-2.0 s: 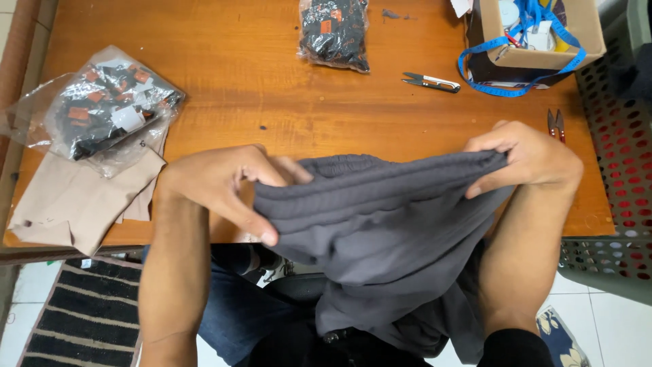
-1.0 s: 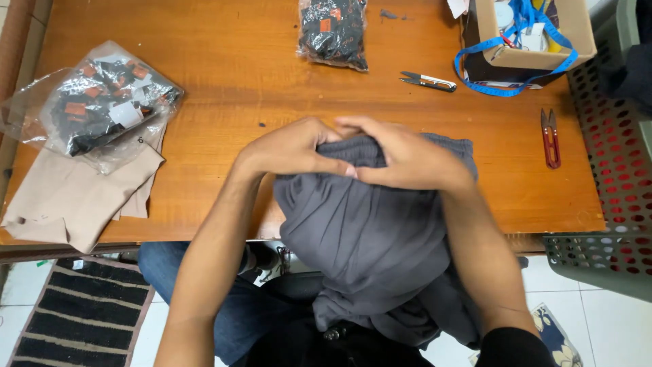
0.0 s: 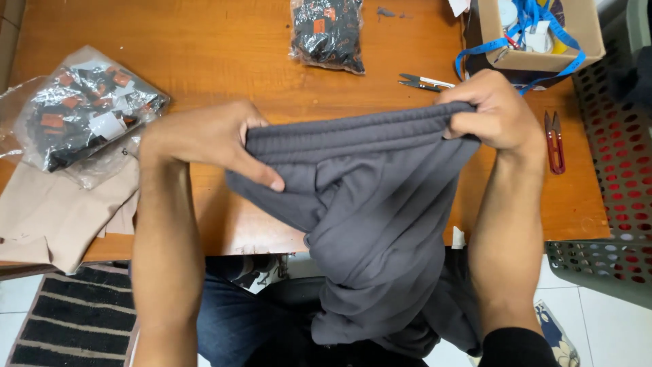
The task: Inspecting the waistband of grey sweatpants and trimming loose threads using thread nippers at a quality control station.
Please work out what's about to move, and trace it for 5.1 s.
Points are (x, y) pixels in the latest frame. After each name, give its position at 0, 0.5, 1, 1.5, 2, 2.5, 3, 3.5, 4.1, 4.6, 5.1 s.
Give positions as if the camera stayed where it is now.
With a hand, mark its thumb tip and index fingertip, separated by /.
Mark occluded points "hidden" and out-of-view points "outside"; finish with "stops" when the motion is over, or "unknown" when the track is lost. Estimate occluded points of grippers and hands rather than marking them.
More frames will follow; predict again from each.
grey sweatpants: (377, 214) (373, 209) (367, 231) (370, 229) (372, 224) (373, 225) (395, 217) (369, 219) (356, 210) (341, 224) (338, 221)
left hand: (276, 188)/(254, 171) (309, 192)/(320, 155) (315, 189)/(320, 163) (318, 198)/(304, 187) (309, 167)/(319, 165) (313, 175)/(313, 168) (329, 206)/(347, 184) (269, 218)/(268, 193) (293, 179)/(299, 153) (319, 167)/(338, 135) (319, 180)/(334, 141)
right hand: (451, 132)/(454, 130) (400, 131)/(396, 125) (373, 163)/(366, 153) (378, 157)/(375, 163) (358, 162)/(355, 152) (360, 165)/(357, 150) (430, 140)/(435, 117) (460, 139)/(459, 118) (425, 147)/(420, 127) (345, 176)/(344, 119) (339, 172)/(335, 126)

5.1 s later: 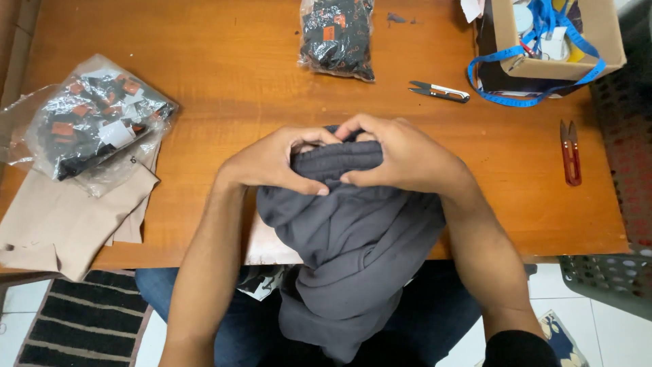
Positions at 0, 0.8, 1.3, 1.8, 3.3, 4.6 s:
grey sweatpants: (346, 234) (379, 221) (394, 230) (384, 246) (373, 242) (345, 218)
left hand: (327, 193)/(343, 153) (277, 201)/(302, 174) (365, 189)/(399, 153) (338, 213)/(347, 170) (314, 204)/(308, 187) (253, 206)/(250, 151)
right hand: (347, 184)/(344, 137) (474, 160)/(493, 147) (431, 172)/(423, 137) (387, 197)/(377, 183) (479, 168)/(473, 156) outside/(438, 366)

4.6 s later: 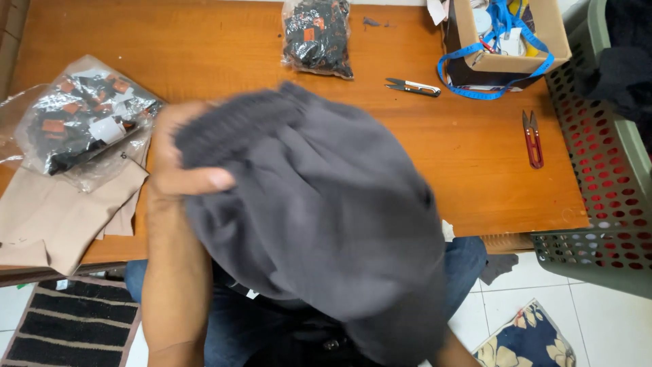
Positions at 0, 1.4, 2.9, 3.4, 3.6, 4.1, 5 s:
grey sweatpants: (326, 209) (339, 214) stops
left hand: (234, 183)/(231, 135) (296, 143)/(292, 122) (310, 154)/(311, 143) (306, 164)/(316, 139) (301, 169)/(317, 139) (302, 154)/(323, 138) (318, 157)/(316, 149)
right hand: outside/(424, 354) (331, 130)/(331, 123) (342, 110)/(358, 136) (338, 143)/(345, 142) (332, 135)/(335, 139) (337, 135)/(344, 139) (345, 107)/(350, 136)

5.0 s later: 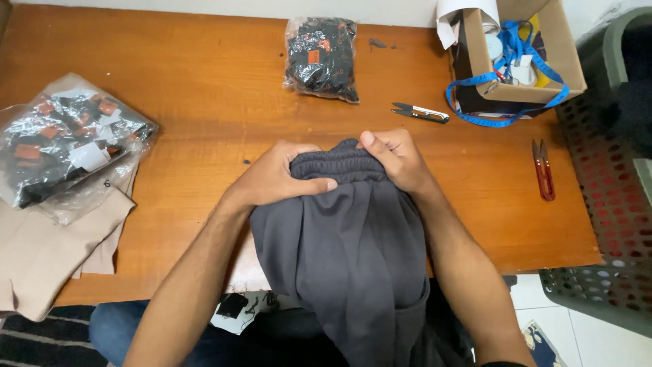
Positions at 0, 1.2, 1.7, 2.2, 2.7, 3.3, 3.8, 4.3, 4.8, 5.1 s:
grey sweatpants: (348, 250) (371, 231) (369, 235) (369, 236) (375, 236) (378, 226) (372, 231) (370, 247) (373, 246) (376, 245)
left hand: (332, 189)/(330, 180) (316, 200)/(317, 176) (301, 157)/(304, 145) (303, 158)/(306, 147) (321, 157)/(330, 127) (304, 167)/(304, 153) (313, 135)/(291, 161) (318, 135)/(306, 162) (325, 193)/(324, 181) (333, 163)/(323, 169)
right hand: (361, 135)/(365, 165) (410, 111)/(420, 136) (384, 171)/(384, 141) (382, 157)/(381, 131) (398, 142)/(391, 130) (422, 117)/(411, 112) (397, 123)/(388, 109) (339, 155)/(340, 124) (352, 151)/(351, 150) (369, 125)/(360, 117)

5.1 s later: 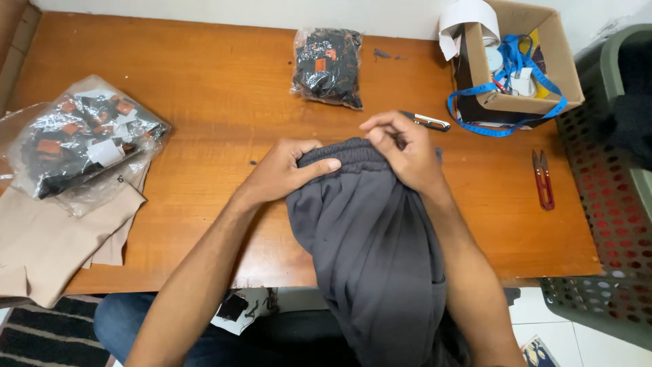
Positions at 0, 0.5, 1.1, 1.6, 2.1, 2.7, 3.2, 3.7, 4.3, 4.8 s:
grey sweatpants: (375, 245) (373, 233) (375, 226) (382, 235) (382, 251) (384, 249) (386, 248) (383, 245) (386, 242) (382, 235)
cardboard box of sewing supplies: (512, 71) (512, 71) (512, 71) (512, 71) (512, 71) (512, 71) (512, 71) (512, 71) (512, 71) (527, 73)
left hand: (335, 165)/(326, 170) (296, 203)/(297, 186) (277, 186)/(285, 154) (323, 180)/(336, 135) (343, 201)/(345, 169) (323, 204)/(324, 183) (341, 186)/(332, 187) (346, 173)/(331, 180) (338, 166)/(319, 176) (340, 164)/(316, 179)
right hand: (370, 129)/(362, 121) (373, 151)/(375, 153) (403, 131)/(408, 134) (385, 132)/(388, 118) (351, 203)/(348, 178) (370, 182)/(377, 166) (368, 175)/(368, 159) (360, 175)/(361, 153) (383, 157)/(391, 107) (489, 116)/(498, 101)

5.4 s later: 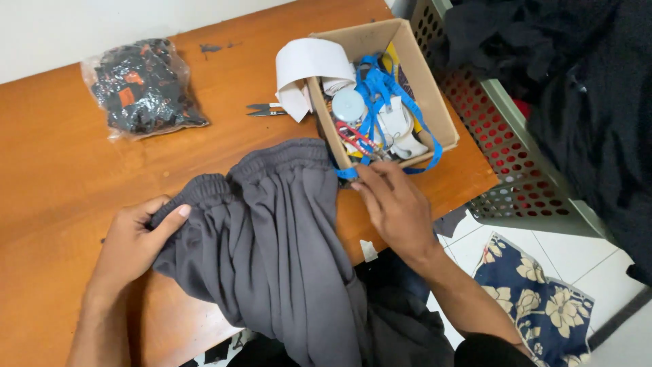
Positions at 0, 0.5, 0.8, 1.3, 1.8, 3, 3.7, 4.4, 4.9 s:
cardboard box of sewing supplies: (377, 100) (381, 121) (383, 120) (381, 119) (375, 120) (370, 120) (369, 121) stops
red thread nippers: (354, 139) (354, 139) (354, 139) (354, 139) (359, 153) (350, 162) stops
left hand: (186, 208)/(171, 234) (286, 207)/(284, 177) (349, 209)/(346, 191) (343, 210)/(342, 199) (340, 210)/(340, 199) (344, 208)/(340, 199) (345, 207)/(338, 190) (350, 209)/(345, 176) (347, 208)/(337, 187)
right hand: (357, 184)/(358, 169) (357, 213)/(358, 203) (360, 219)/(365, 213) (437, 192)/(434, 184) (380, 170)/(387, 163) (402, 178)/(400, 182) (414, 144)/(400, 140) (398, 146)/(394, 145) (432, 108)/(444, 86)

